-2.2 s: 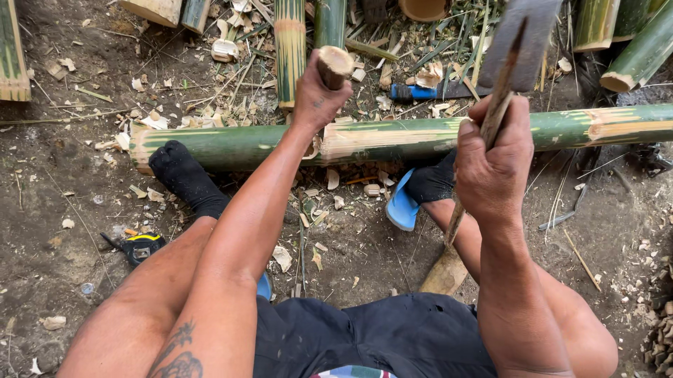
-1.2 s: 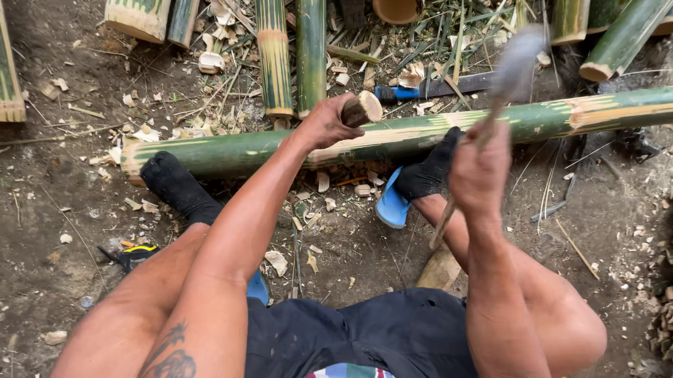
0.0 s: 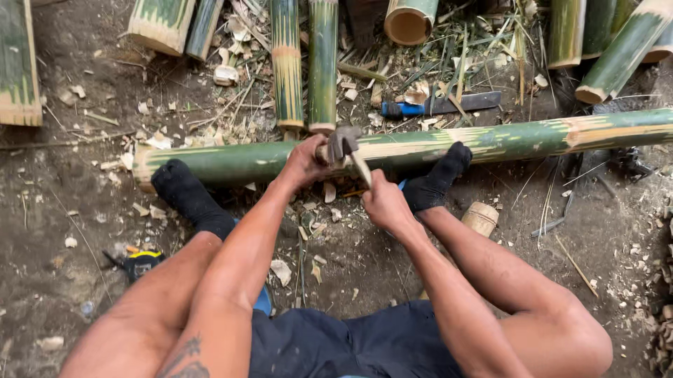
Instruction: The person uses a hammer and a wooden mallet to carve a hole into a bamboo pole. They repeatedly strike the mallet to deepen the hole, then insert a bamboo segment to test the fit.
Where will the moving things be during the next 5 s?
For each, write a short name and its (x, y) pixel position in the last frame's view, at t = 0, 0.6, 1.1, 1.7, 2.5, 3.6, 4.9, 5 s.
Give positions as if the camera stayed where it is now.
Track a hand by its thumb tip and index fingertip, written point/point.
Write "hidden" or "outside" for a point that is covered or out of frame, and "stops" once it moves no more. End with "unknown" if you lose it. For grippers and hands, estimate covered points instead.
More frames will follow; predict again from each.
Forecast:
claw hammer with wooden handle: (353, 158) (409, 138) (464, 113) (386, 130) (384, 146) (353, 139) (424, 78) (371, 86)
chisel with thick wooden handle: (322, 154) (331, 95) (342, 112) (351, 126) (347, 138) (322, 134) (323, 103) (326, 112)
left hand: (338, 152)/(336, 127) (351, 98)/(332, 72) (358, 124)/(347, 93) (361, 141)/(356, 118) (361, 157)/(364, 135) (336, 133)/(336, 121) (338, 103)/(322, 82) (346, 112)/(330, 95)
right hand: (372, 181)/(379, 171) (406, 174)/(408, 168) (432, 148)/(435, 145) (400, 166)/(406, 159) (397, 181)/(405, 169) (371, 180)/(378, 170) (403, 117)/(412, 113) (384, 135)/(390, 123)

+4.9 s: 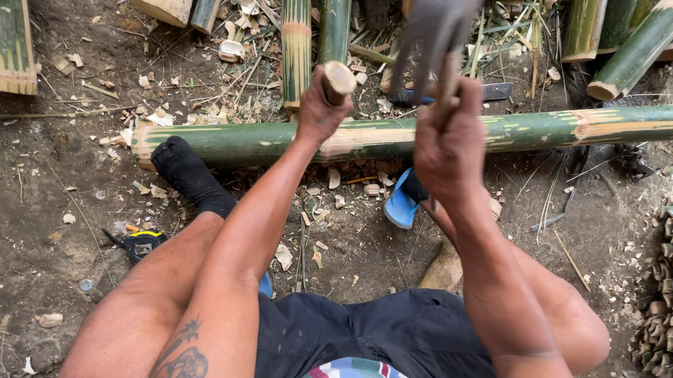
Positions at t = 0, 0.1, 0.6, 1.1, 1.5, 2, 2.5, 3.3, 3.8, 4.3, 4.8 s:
claw hammer with wooden handle: (446, 68) (387, 75) (373, 113) (380, 120) (401, 108) (376, 120) (373, 113) (441, 98) (498, 82) (393, 71) (379, 123)
chisel with thick wooden handle: (332, 92) (335, 102) (340, 123) (341, 125) (355, 123) (344, 128) (338, 119) (297, 67) (323, 87) (325, 114) (286, 101)
left hand: (347, 93)/(331, 71) (356, 102)/(339, 84) (368, 131)/(363, 109) (366, 137)/(364, 114) (367, 140)/(361, 119) (365, 139)/(360, 118) (357, 130)/(356, 106) (327, 67)/(296, 50) (351, 95)/(322, 74) (347, 117)/(329, 99) (305, 95)/(276, 80)
right hand: (421, 109)/(431, 105) (397, 127)/(404, 115) (396, 146)/(403, 127) (392, 158)/(405, 141) (404, 153)/(412, 145) (386, 159)/(396, 150) (386, 161)/(396, 149) (428, 146)/(432, 144) (459, 115)/(469, 121) (394, 134)/(399, 126) (386, 168)/(391, 160)

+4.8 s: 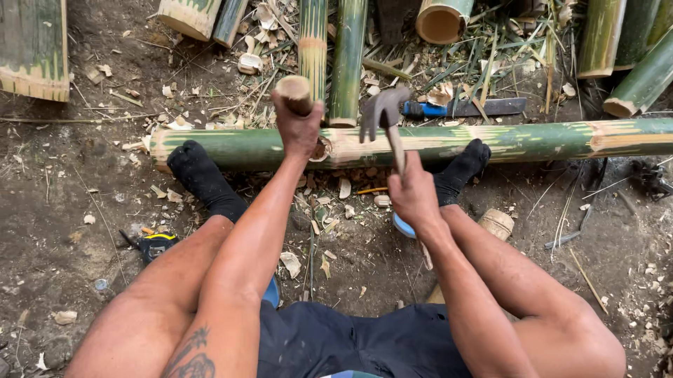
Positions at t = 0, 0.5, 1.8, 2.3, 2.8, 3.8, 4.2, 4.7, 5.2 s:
claw hammer with wooden handle: (391, 128) (477, 84) (407, 127) (425, 99) (360, 112) (354, 149) (399, 127) (401, 113) (373, 91)
chisel with thick wooden handle: (300, 105) (322, 91) (316, 90) (320, 94) (337, 124) (328, 156) (308, 102) (322, 105) (326, 118)
left hand: (319, 100)/(290, 84) (341, 96)/(321, 68) (337, 87)/(316, 61) (337, 94)/(327, 73) (358, 126)/(349, 106) (346, 131)/(342, 110) (328, 99)/(315, 92) (345, 99)/(333, 88) (347, 115)/(338, 92)
right hand: (396, 173)/(401, 165) (459, 129)/(464, 131) (408, 166)/(413, 156) (426, 149)/(428, 143) (392, 151)/(401, 134) (379, 168)/(387, 155) (402, 169)/(407, 160) (408, 161)/(412, 152) (408, 149)/(413, 141)

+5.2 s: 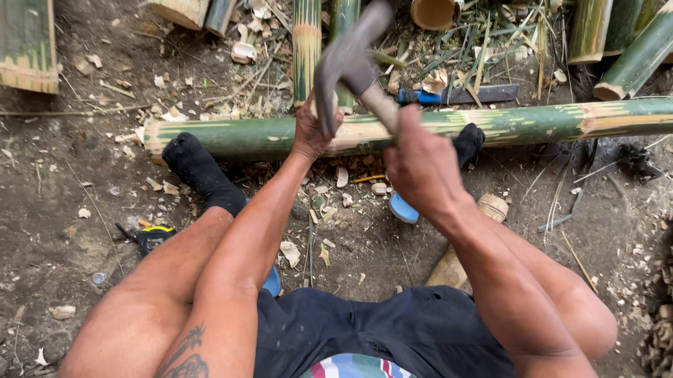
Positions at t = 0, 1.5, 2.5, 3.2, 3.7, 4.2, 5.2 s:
claw hammer with wooden handle: (366, 88) (381, 128) (354, 41) (336, 43) (334, 48) (336, 90) (440, 70)
chisel with thick wooden handle: (320, 116) (294, 66) (308, 75) (291, 81) (304, 76) (310, 104) (317, 83)
left hand: (341, 113)/(330, 90) (308, 51)/(273, 30) (320, 79)/(318, 55) (306, 77)/(298, 66) (319, 86)/(314, 67) (326, 107)/(319, 86) (330, 94)/(324, 63)
right hand: (401, 145)/(406, 137) (384, 165)/(385, 159) (372, 88)/(369, 69) (365, 86)/(366, 74) (398, 66)/(411, 57) (367, 121)/(374, 104) (428, 113)/(430, 113)

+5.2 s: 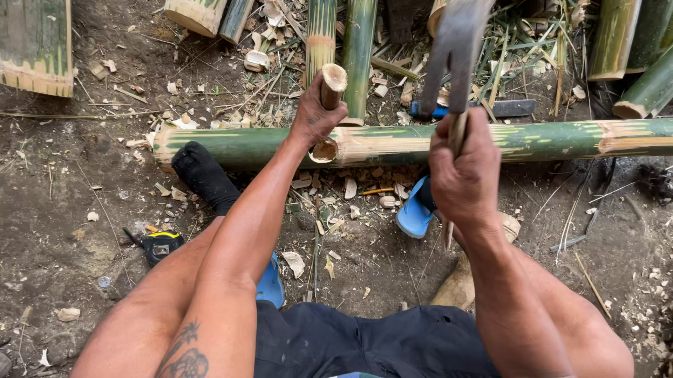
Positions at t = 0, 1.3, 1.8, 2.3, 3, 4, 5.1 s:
claw hammer with wooden handle: (459, 92) (350, 119) (345, 141) (406, 125) (375, 80) (366, 130) (320, 129)
chisel with thick wooden handle: (330, 94) (324, 130) (325, 148) (332, 107) (319, 117) (337, 117) (307, 134)
left hand: (343, 106)/(338, 74) (341, 126)/(339, 113) (359, 143)/(355, 119) (354, 117)/(342, 89) (338, 126)/(329, 107) (364, 128)/(354, 96) (330, 130)/(315, 113)
right hand: (443, 136)/(446, 136) (367, 159)/(376, 138) (361, 177)/(369, 160) (403, 167)/(410, 158) (389, 146)/(391, 137) (380, 180)/(388, 167) (353, 160)/(362, 144)

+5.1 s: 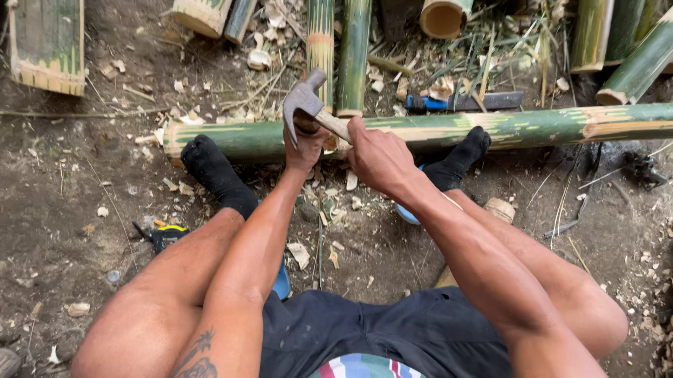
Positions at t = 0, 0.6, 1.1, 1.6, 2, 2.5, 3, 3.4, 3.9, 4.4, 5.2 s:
claw hammer with wooden handle: (320, 116) (319, 96) (354, 135) (406, 139) (397, 140) (399, 118) (389, 103) (416, 91) (424, 84) (386, 127) (348, 92)
chisel with thick wooden handle: (305, 128) (307, 132) (320, 124) (329, 110) (329, 97) (336, 108) (336, 116) (344, 120) (336, 134) (309, 96) (297, 113)
left hand: (327, 123)/(312, 107) (329, 133)/(319, 126) (346, 140)/(339, 114) (358, 118)/(338, 88) (354, 98)/(342, 78) (357, 108)/(351, 99) (360, 118)/(358, 99) (363, 123)/(360, 108) (355, 133)/(352, 122) (321, 87)/(303, 75) (317, 107)/(306, 102)
right hand: (352, 144)/(360, 129) (367, 141)/(371, 128) (374, 171)/(381, 159) (405, 169)/(407, 165) (396, 172)/(396, 170) (404, 160)/(409, 153) (400, 154)/(412, 142) (409, 148)/(420, 133) (414, 135)/(417, 128) (392, 165)/(396, 155) (373, 136)/(379, 124)

